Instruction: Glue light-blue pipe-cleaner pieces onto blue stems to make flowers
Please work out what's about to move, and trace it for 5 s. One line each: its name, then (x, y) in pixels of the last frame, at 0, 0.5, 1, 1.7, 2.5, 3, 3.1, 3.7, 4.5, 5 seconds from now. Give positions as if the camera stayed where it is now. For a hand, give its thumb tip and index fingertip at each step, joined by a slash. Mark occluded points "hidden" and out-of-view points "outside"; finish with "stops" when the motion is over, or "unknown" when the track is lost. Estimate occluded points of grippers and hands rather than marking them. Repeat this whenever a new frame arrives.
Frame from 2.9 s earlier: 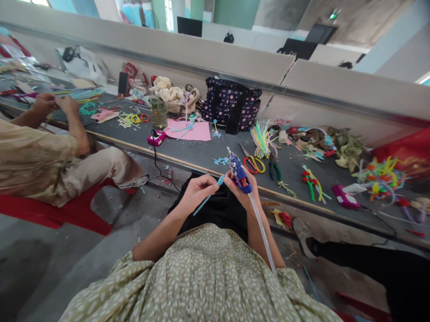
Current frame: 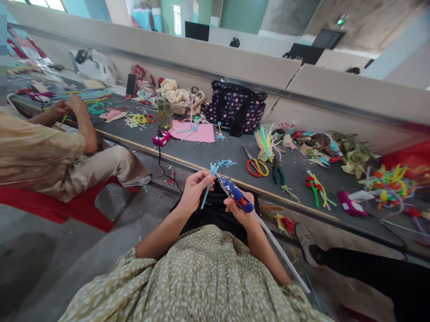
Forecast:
blue patterned hot glue gun: (234, 192) (234, 192) (232, 190) (236, 159) (230, 159) (240, 158) (240, 159) (241, 165) (238, 173) (238, 176)
light-blue pipe-cleaner flower with stem: (210, 184) (209, 184) (206, 184) (199, 181) (196, 180) (201, 182) (201, 182) (206, 186) (212, 191) (213, 192)
left hand: (214, 176)/(213, 180) (214, 176)/(214, 180) (212, 175)/(211, 179) (202, 170)/(202, 173) (200, 170)/(200, 172) (205, 171)/(204, 174) (205, 171)/(204, 174) (211, 177)/(209, 180) (219, 187)/(217, 191) (220, 189)/(218, 194)
right hand: (222, 200)/(229, 205) (222, 200)/(228, 206) (221, 197)/(230, 204) (229, 165)/(233, 165) (226, 165)/(227, 164) (231, 164)/(234, 164) (231, 164)/(234, 163) (228, 173)/(234, 173) (229, 183)/(234, 180) (231, 187)/(234, 183)

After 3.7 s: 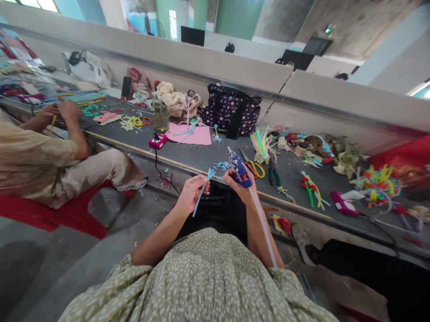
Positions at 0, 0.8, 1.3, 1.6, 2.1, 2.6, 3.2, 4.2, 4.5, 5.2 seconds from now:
blue patterned hot glue gun: (239, 168) (236, 176) (235, 179) (235, 178) (235, 178) (239, 176) (250, 180) (243, 177) stops
light-blue pipe-cleaner flower with stem: (204, 189) (210, 194) (211, 195) (211, 195) (211, 195) (212, 195) (211, 187) (217, 195) (214, 191) (218, 195)
left hand: (209, 180)/(207, 183) (217, 190)/(214, 194) (218, 192)/(216, 197) (218, 192)/(216, 197) (218, 193)/(216, 197) (218, 191)/(216, 196) (216, 186)/(216, 189) (223, 186)/(221, 189) (222, 183)/(220, 184) (224, 185)/(222, 187)
right hand: (226, 176)/(231, 176) (226, 186)/(231, 182) (228, 190)/(232, 185) (229, 190)/(231, 185) (229, 189)/(232, 185) (229, 187)/(234, 182) (233, 188)/(240, 187) (227, 181)/(231, 182) stops

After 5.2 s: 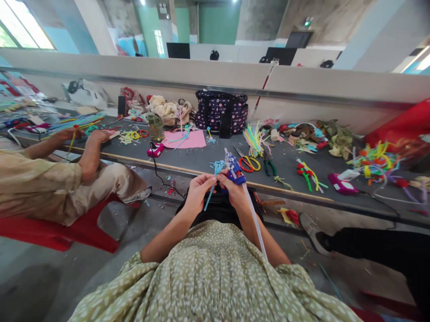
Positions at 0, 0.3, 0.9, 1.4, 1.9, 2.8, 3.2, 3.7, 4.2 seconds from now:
blue patterned hot glue gun: (233, 168) (234, 168) (242, 169) (233, 173) (228, 177) (235, 173) (231, 182) (232, 184) (227, 189)
left hand: (217, 179)/(216, 182) (219, 180)/(217, 184) (211, 177)/(210, 177) (211, 178)/(210, 178) (211, 178)/(212, 179) (208, 175)/(207, 176) (207, 175)/(206, 176) (208, 176)/(209, 176) (209, 176)/(210, 177)
right hand: (217, 175)/(222, 176) (218, 176)/(223, 177) (228, 174)/(233, 173) (221, 178)/(224, 178) (214, 183)/(218, 184) (229, 176)/(223, 180) (221, 186)/(221, 187) (224, 189)/(221, 191) (219, 195)/(218, 195)

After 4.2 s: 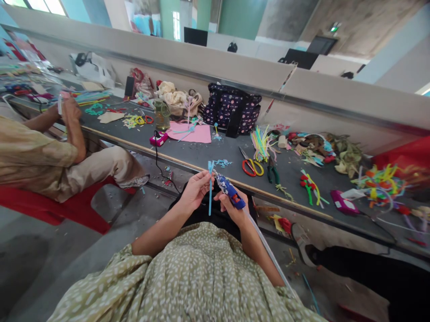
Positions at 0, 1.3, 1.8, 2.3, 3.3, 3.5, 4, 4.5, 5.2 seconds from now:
blue patterned hot glue gun: (229, 191) (228, 191) (229, 191) (228, 193) (228, 194) (228, 194) (228, 194) (244, 184) (236, 173)
light-blue pipe-cleaner flower with stem: (211, 186) (212, 188) (213, 188) (213, 188) (213, 188) (213, 188) (212, 185) (205, 188) (207, 194)
left hand: (212, 175)/(212, 175) (214, 176)/(214, 181) (215, 177)/(214, 182) (215, 177)/(213, 184) (214, 177)/(212, 183) (214, 177)/(212, 183) (214, 177)/(212, 181) (213, 178)/(212, 182) (220, 184)/(218, 190)
right hand: (219, 196)/(219, 196) (218, 197)/(219, 194) (218, 198)/(219, 192) (217, 199)/(218, 193) (217, 199)/(218, 198) (217, 199)/(219, 199) (216, 201)/(222, 206) (229, 186)/(234, 190) (227, 178)/(230, 179)

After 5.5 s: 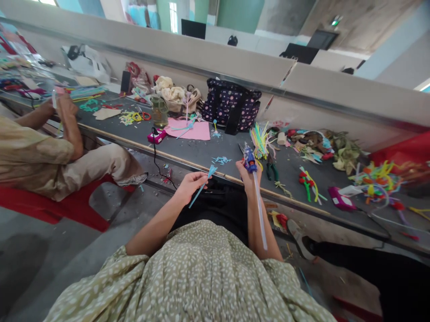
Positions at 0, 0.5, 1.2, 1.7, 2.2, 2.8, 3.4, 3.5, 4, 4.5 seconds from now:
blue patterned hot glue gun: (249, 159) (226, 157) (239, 159) (237, 166) (231, 169) (229, 170) (227, 172) (230, 171) (252, 175) (235, 186)
left hand: (211, 177)/(210, 178) (202, 173)/(202, 174) (205, 173)/(205, 174) (212, 177)/(212, 179) (214, 181)/(215, 184) (217, 182)/(216, 186) (218, 185)/(216, 189) (217, 183)/(215, 187) (212, 177)/(213, 180) (211, 175)/(210, 179)
right hand: (238, 164)/(239, 166) (224, 164)/(226, 161) (228, 163)/(230, 165) (224, 172)/(228, 171) (223, 177)/(226, 175) (226, 179)/(227, 177) (228, 180)/(228, 179) (228, 178)/(228, 176) (240, 179)/(238, 176) (226, 193)/(226, 194)

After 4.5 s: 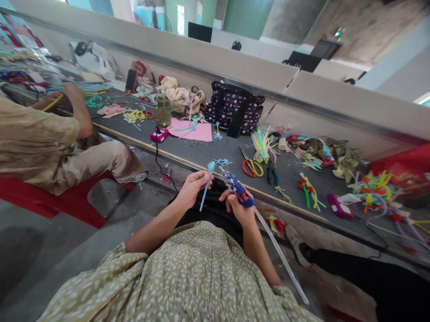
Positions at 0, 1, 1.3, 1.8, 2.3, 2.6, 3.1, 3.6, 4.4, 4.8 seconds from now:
blue patterned hot glue gun: (237, 188) (243, 181) (243, 181) (243, 180) (246, 181) (232, 189) (228, 189) (229, 191) stops
light-blue pipe-cleaner flower with stem: (207, 184) (215, 187) (215, 187) (215, 187) (208, 180) (205, 179) (207, 177) (207, 179) stops
left hand: (213, 176)/(212, 180) (220, 184)/(218, 191) (220, 186)/(218, 192) (220, 185)/(217, 190) (214, 175)/(213, 177) stops
right hand: (228, 195)/(227, 196) (229, 180)/(230, 182) (230, 181)/(231, 184) (231, 180)/(231, 183) (234, 182)/(233, 185) (221, 194)/(223, 195) (217, 195)/(219, 190) (217, 195)/(219, 194) (217, 197)/(220, 202) (217, 198)/(220, 202)

